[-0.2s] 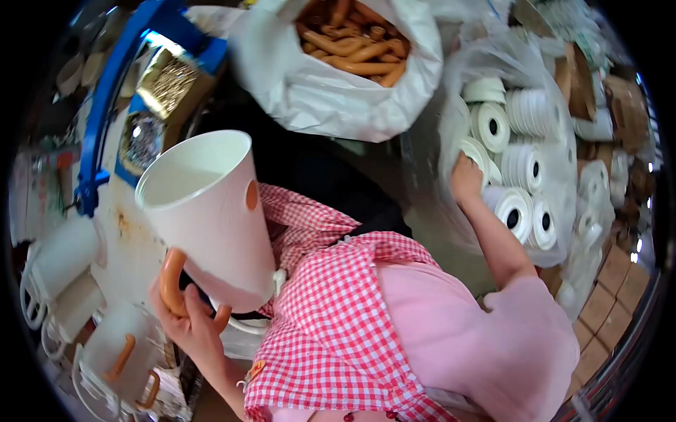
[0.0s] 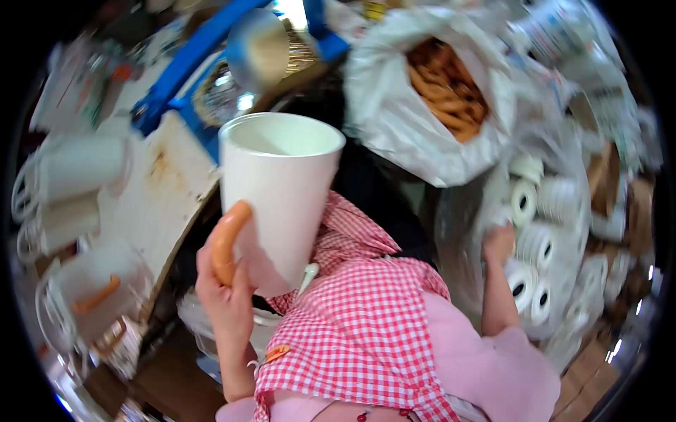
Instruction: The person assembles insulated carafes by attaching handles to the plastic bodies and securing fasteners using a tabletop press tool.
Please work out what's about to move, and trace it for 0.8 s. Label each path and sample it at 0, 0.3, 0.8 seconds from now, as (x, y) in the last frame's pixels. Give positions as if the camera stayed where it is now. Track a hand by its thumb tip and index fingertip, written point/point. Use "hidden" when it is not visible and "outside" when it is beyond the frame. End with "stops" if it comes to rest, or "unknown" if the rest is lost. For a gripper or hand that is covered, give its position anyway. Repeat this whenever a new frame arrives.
white carafe body with orange handle: (275, 206) (244, 221) (222, 251)
round white plastic base cap: (499, 219) (556, 177) (237, 139)
left hand: (242, 261)/(226, 233) (243, 266)/(222, 240) (239, 297)/(215, 280)
right hand: (500, 227)/(502, 226) (547, 179)/(560, 180) (292, 189)/(249, 133)

